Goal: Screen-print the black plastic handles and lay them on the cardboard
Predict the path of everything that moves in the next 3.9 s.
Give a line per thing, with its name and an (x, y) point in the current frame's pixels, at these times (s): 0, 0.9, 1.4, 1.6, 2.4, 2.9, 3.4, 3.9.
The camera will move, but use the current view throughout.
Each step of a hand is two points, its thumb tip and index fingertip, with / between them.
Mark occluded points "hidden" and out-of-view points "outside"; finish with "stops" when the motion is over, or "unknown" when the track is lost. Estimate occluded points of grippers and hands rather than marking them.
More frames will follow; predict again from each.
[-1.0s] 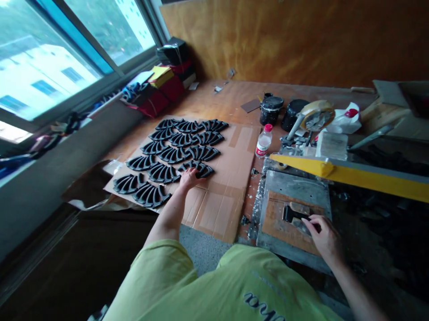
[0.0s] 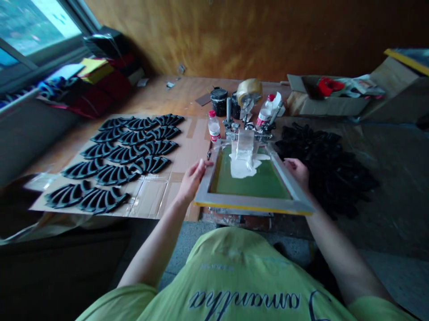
yellow-edged screen printing frame: (248, 177) (241, 180) (248, 176) (267, 121) (260, 119) (260, 119) (244, 181) (242, 180)
ink-covered squeegee: (245, 145) (240, 188) (244, 149) (244, 149) (244, 149) (244, 149) (244, 149) (241, 181)
black plastic handle: hidden hidden hidden (246, 182) (184, 187) stops
left hand: (204, 161)/(213, 165) (216, 186)/(212, 178) (202, 163)/(211, 165) (194, 122)/(210, 128) (190, 190)/(186, 195) (192, 153)/(198, 153) (208, 173)/(212, 173) (216, 186)/(212, 180)
right hand: (281, 160)/(278, 159) (244, 185)/(242, 188) (269, 140)/(271, 136) (254, 175)/(261, 175) (302, 162)/(298, 159) (256, 183)/(246, 178) (276, 164)/(272, 159) (250, 182)/(246, 183)

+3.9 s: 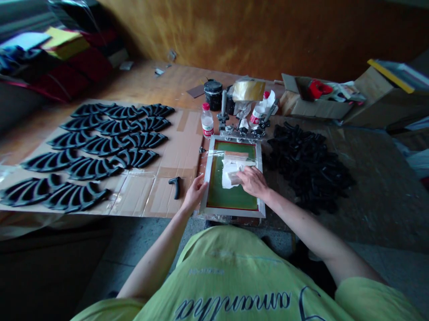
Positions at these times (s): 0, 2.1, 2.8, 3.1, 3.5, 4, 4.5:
yellow-edged screen printing frame: (234, 177) (247, 117) (257, 113) (237, 175) (234, 175) (233, 176) (239, 166)
ink-covered squeegee: (236, 177) hidden hidden (240, 146) (234, 163) (235, 186) (243, 138)
black plastic handle: hidden (270, 159) (237, 180) hidden hidden hidden hidden
left hand: (208, 183)/(204, 176) (173, 187)/(168, 197) (188, 110)/(202, 118) (200, 169)/(204, 168) (208, 184)/(205, 176) (208, 184)/(204, 177) unknown
right hand: (243, 178)/(239, 180) (268, 166)/(270, 163) (240, 182)/(231, 176) unknown

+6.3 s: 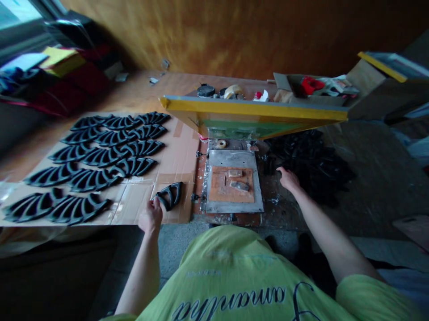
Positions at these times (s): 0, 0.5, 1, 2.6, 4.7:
yellow-edged screen printing frame: (247, 118) (247, 118) (237, 173) (247, 141) (232, 179)
black plastic handle: hidden (233, 180) hidden (153, 204) (153, 204)
left hand: (158, 197)/(158, 204) (181, 154)/(184, 157) (187, 161)/(200, 164) (178, 132)/(196, 135) (203, 185)/(201, 177)
right hand: (284, 176)/(279, 170) (237, 182)/(230, 178) (263, 163)/(260, 159) unknown

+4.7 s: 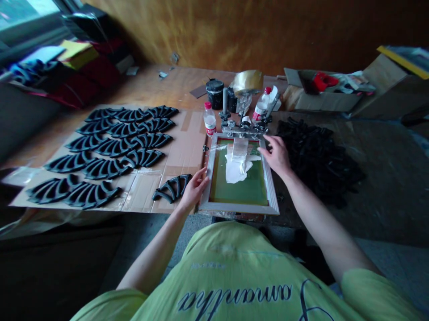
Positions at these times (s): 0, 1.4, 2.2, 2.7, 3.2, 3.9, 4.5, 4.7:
yellow-edged screen printing frame: (239, 173) (252, 148) (265, 109) (265, 109) (265, 109) (243, 170) (237, 172) (238, 173)
ink-covered squeegee: (239, 148) (239, 148) (239, 148) (239, 148) (239, 148) (239, 148) (238, 174) (240, 174)
black plastic handle: hidden (243, 176) (202, 186) (177, 193) (155, 200) stops
left hand: (209, 178)/(207, 170) (189, 135)/(206, 139) (197, 178)/(200, 184) unknown

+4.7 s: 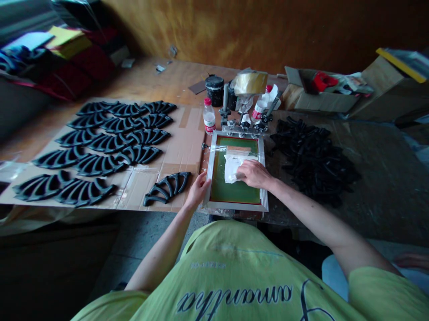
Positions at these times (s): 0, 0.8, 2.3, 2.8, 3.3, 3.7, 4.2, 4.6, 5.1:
yellow-edged screen printing frame: (237, 171) (253, 147) (259, 109) (259, 109) (259, 109) (259, 109) (259, 109) (247, 159) (236, 171)
ink-covered squeegee: (239, 173) (245, 126) (245, 126) (245, 126) (245, 126) (245, 126) (245, 126) (245, 126) (236, 157)
black plastic handle: (178, 183) (178, 183) (178, 183) (177, 180) (162, 176) (151, 175) stops
black plastic handle: (170, 185) (170, 185) (170, 185) (167, 182) (153, 176) (142, 174) (147, 176) stops
black plastic handle: (162, 191) (162, 191) (162, 191) (157, 187) (142, 174) (133, 172) (140, 176) stops
black plastic handle: (153, 198) (153, 198) (153, 198) (149, 195) (132, 176) (123, 171) (132, 176) stops
black plastic handle: hidden (242, 174) (145, 205) (145, 204) (124, 180) (114, 176) (122, 177) stops
black plastic handle: hidden hidden (285, 166) (294, 168) (286, 174) (284, 169) (237, 174) hidden hidden
left hand: (210, 180)/(207, 173) (191, 130)/(206, 135) (153, 199)/(158, 208) (178, 185)/(168, 187) (163, 186)/(155, 181) (152, 183)/(141, 177) (186, 122)/(186, 117) (190, 141)/(204, 146) (210, 180)/(207, 173)
right hand: (239, 177)/(238, 179) (265, 150)/(264, 151) (289, 169)/(286, 170) (293, 166)/(295, 165) (288, 173)/(292, 168) (287, 171)/(288, 168) (240, 174)/(236, 171) (251, 173)/(256, 173) (236, 164)/(237, 162)

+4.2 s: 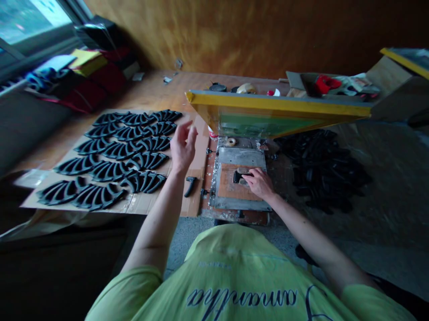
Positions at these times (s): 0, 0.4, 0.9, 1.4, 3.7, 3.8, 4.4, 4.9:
yellow-edged screen printing frame: (268, 114) (253, 163) (241, 174) (241, 174) (268, 116) (252, 166) (240, 175) (241, 175)
ink-covered squeegee: (248, 132) (248, 132) (240, 161) (242, 178) hidden (245, 135) (241, 180) (243, 174)
black plastic handle: (241, 177) hidden hidden hidden hidden hidden (182, 185) (182, 185)
left hand: (192, 130)/(192, 125) (196, 147)/(209, 151) (215, 185)/(212, 177) (216, 184)/(213, 178) (190, 116)/(209, 122) (198, 150)/(211, 155) (215, 183)/(211, 176) (215, 182)/(211, 175)
right hand: (245, 178)/(241, 175) (255, 177)/(260, 176) (240, 168)/(241, 166) (245, 179)/(242, 180) (247, 179)/(240, 175) (266, 164)/(265, 162) (248, 180)/(244, 182) (240, 180)/(238, 176)

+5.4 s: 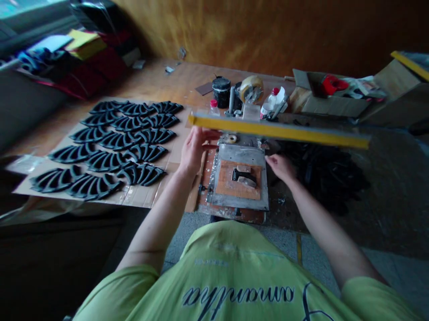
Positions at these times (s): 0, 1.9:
yellow-edged screen printing frame: (271, 132) (244, 173)
left hand: (196, 119)/(212, 122) (207, 168)/(212, 168)

